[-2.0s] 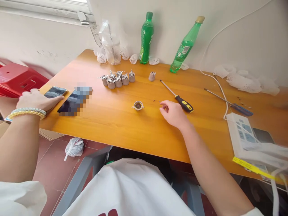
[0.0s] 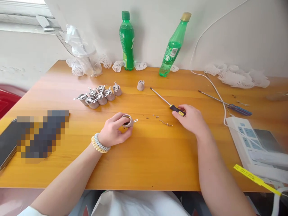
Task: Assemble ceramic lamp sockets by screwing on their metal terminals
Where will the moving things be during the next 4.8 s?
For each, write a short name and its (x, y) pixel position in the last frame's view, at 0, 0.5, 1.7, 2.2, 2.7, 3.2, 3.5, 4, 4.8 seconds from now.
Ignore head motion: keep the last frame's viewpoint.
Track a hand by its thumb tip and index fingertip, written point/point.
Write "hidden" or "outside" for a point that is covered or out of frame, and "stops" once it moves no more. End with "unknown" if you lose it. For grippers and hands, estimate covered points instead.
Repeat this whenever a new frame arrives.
ceramic lamp socket with metal bracket: (127, 121) (117, 110) (115, 107) (124, 110) (138, 118) (140, 118) stops
left hand: (130, 128)/(130, 126) (117, 102)/(117, 105) (115, 97)/(114, 104) (123, 102)/(122, 109) (136, 106)/(136, 116) (139, 110)/(140, 121) (138, 109)/(139, 121) (140, 109)/(140, 120) (141, 109)/(141, 120)
right hand: (175, 112)/(177, 108) (181, 111)/(181, 109) (177, 115)/(178, 109) (148, 117)/(147, 120) (144, 119)/(144, 120) (146, 118)/(146, 122) (147, 116)/(148, 120) (147, 115)/(147, 118) (147, 115)/(148, 121)

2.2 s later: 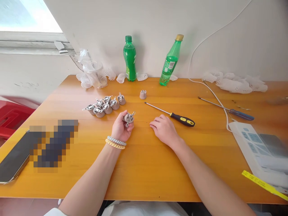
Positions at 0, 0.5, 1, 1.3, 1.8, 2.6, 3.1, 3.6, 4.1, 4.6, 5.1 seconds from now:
ceramic lamp socket with metal bracket: (129, 119) (142, 125) (144, 126) (145, 125) (145, 125) (146, 126) (146, 126) (145, 126) (127, 117) (127, 117) (130, 118)
black and yellow screwdriver: (174, 116) (174, 116) (174, 116) (174, 116) (174, 116) (174, 116) (174, 116) (174, 116) (174, 116) (185, 111) (176, 119)
left hand: (128, 111)/(127, 117) (140, 115)/(140, 124) (143, 118)/(144, 129) (142, 117)/(143, 129) (143, 118)/(144, 128) (145, 117)/(145, 127) (143, 117)/(146, 126) (143, 117)/(146, 125) (124, 111)/(126, 116) (124, 111)/(125, 116) (127, 110)/(127, 117)
right hand: (151, 125)/(150, 127) (148, 127)/(147, 128) (150, 126)/(150, 130) (151, 124)/(151, 127) (151, 123)/(150, 125) (151, 122)/(152, 128) (152, 121)/(152, 128) (149, 123)/(150, 126) (184, 123)/(188, 115) (201, 117)/(200, 112) (194, 121)/(193, 117)

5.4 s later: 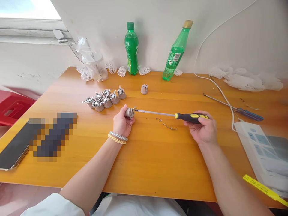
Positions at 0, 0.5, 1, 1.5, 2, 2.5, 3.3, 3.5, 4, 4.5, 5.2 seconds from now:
left hand: (127, 105)/(128, 112) (128, 105)/(128, 112) (127, 104)/(126, 115) (128, 105)/(126, 117) (127, 105)/(126, 116) (127, 105)/(126, 117) (127, 105)/(125, 117) stops
right hand: (197, 118)/(196, 114) (196, 118)/(196, 114) (202, 116)/(194, 114) (207, 115)/(192, 119) (200, 117)/(191, 117) (199, 118)/(193, 117) (200, 117)/(193, 116) (202, 115)/(192, 122) (204, 114)/(190, 121) (203, 115)/(191, 118) (201, 115)/(191, 124)

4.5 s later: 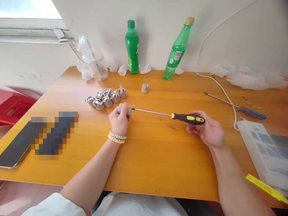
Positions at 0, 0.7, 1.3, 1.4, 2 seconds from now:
right hand: (204, 114)/(192, 117) (203, 114)/(192, 123) (205, 115)/(192, 118) (201, 117)/(194, 114) (204, 114)/(192, 123)

